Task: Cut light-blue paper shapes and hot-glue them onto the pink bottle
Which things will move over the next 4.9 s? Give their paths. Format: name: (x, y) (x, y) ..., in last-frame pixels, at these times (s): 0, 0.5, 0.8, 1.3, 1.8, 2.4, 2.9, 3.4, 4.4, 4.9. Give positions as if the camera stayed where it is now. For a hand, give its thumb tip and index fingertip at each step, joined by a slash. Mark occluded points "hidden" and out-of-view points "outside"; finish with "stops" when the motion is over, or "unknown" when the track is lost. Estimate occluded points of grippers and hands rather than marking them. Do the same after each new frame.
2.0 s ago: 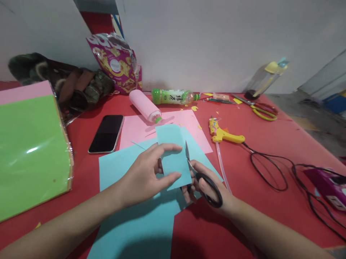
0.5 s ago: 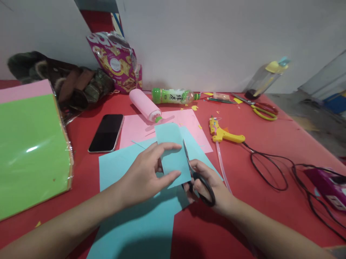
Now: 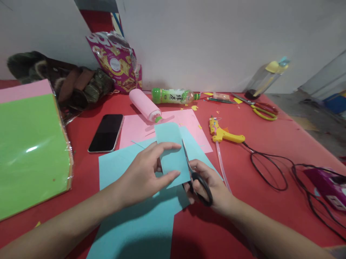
small folded light-blue paper: (173, 156) (173, 155) (173, 156) (176, 161) (177, 161) (177, 161) (176, 161) (175, 160) (180, 169) (181, 168)
black-handled scissors: (193, 176) (193, 175) (194, 175) (197, 173) (197, 172) (196, 173) (195, 173) (194, 173) (200, 171) (200, 168)
left hand: (177, 170)/(179, 148) (177, 170)/(180, 147) (178, 172)/(179, 147) (180, 176)/(183, 151) (181, 176)/(184, 152) (181, 176)/(184, 152) (181, 176)/(184, 152) (179, 176)/(183, 149) (181, 185)/(186, 155) (182, 183)/(185, 153)
right hand: (194, 182)/(187, 171) (194, 182)/(187, 171) (196, 181)/(186, 170) (200, 177)/(184, 170) (200, 177)/(185, 170) (197, 180)/(186, 170) (196, 179)/(188, 169) (195, 179)/(187, 169) (203, 174)/(189, 171) (202, 173)/(191, 167)

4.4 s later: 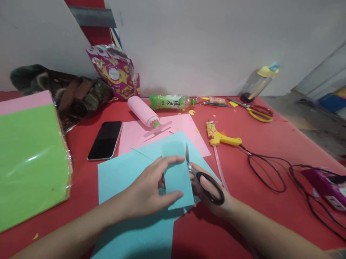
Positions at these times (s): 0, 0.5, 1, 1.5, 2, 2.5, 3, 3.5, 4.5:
black-handled scissors: (197, 176) (196, 173) (201, 175) (204, 180) (200, 178) (196, 179) (195, 177) stops
right hand: (199, 179)/(186, 176) (198, 178)/(188, 172) (204, 180)/(189, 178) (220, 189)/(187, 183) (204, 185)/(189, 177) (196, 184)/(186, 177) (195, 182)/(185, 177) stops

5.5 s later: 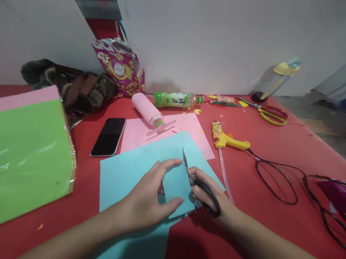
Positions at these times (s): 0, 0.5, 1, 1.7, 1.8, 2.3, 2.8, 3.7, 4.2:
small folded light-blue paper: (176, 181) (176, 180) (178, 182) (177, 182) (177, 182) (179, 186) (179, 186) (175, 187) (173, 187)
left hand: (178, 196)/(180, 163) (178, 195)/(180, 161) (179, 199)/(181, 160) (178, 198)/(180, 159) (178, 198)/(180, 158) (180, 203)/(183, 163) (179, 203)/(183, 163) (174, 208)/(182, 162) (171, 206)/(183, 161)

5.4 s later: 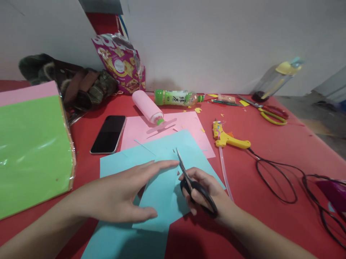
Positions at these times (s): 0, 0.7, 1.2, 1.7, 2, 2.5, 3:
small folded light-blue paper: (159, 191) (150, 201) (143, 204) (141, 205) (136, 207) (136, 213) (126, 218)
black-handled scissors: (190, 184) (187, 189) (184, 190) (182, 191) (182, 193) (182, 195) (181, 200)
left hand: (153, 209)/(178, 163) (137, 214)/(174, 171) (133, 222)/(173, 174) (131, 224)/(172, 174) (126, 224)/(169, 178) (127, 221)/(167, 181) (122, 231)/(163, 187)
right hand: (191, 191)/(182, 182) (189, 197)/(177, 185) (187, 199)/(177, 189) (186, 201)/(177, 191) (185, 205)/(175, 193) (187, 207)/(172, 194) (186, 214)/(174, 200)

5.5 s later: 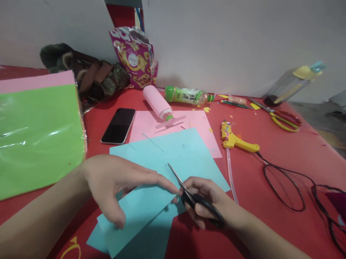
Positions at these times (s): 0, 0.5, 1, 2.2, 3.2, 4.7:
small folded light-blue paper: (139, 210) (138, 211) (137, 212) (172, 177) (172, 169) (160, 174)
black-handled scissors: (189, 196) (189, 196) (188, 197) (208, 167) (210, 170) (192, 182)
left hand: (132, 234)/(175, 191) (125, 241)/(173, 192) (131, 234)/(172, 192) (155, 175)/(156, 181) (186, 173)/(173, 204) (182, 167)/(166, 193)
right hand: (197, 210)/(181, 197) (196, 212)/(182, 197) (193, 211)/(183, 196) (195, 175)/(203, 162) (192, 174)/(204, 163) (197, 196)/(183, 179)

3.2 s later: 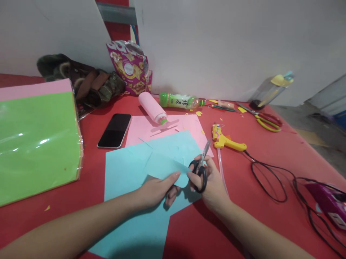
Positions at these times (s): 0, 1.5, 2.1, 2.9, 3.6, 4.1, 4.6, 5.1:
small folded light-blue paper: (167, 168) (156, 172) (156, 172) (156, 172) (154, 161) (153, 159) (152, 157) (152, 155)
black-handled scissors: (201, 166) (184, 177) stops
left hand: (180, 171)/(169, 200) (175, 164)/(162, 189) (174, 165)/(161, 192) (175, 164)/(162, 192) (171, 162)/(154, 187) (171, 164)/(150, 190) (169, 165)/(146, 190) (168, 165)/(145, 189)
right hand: (185, 171)/(196, 161) (188, 187)/(177, 176) (187, 185)/(177, 177) (186, 185)/(178, 176) (185, 183)/(179, 177) (188, 184)/(178, 176) (187, 187)/(178, 178) (189, 186)/(177, 179)

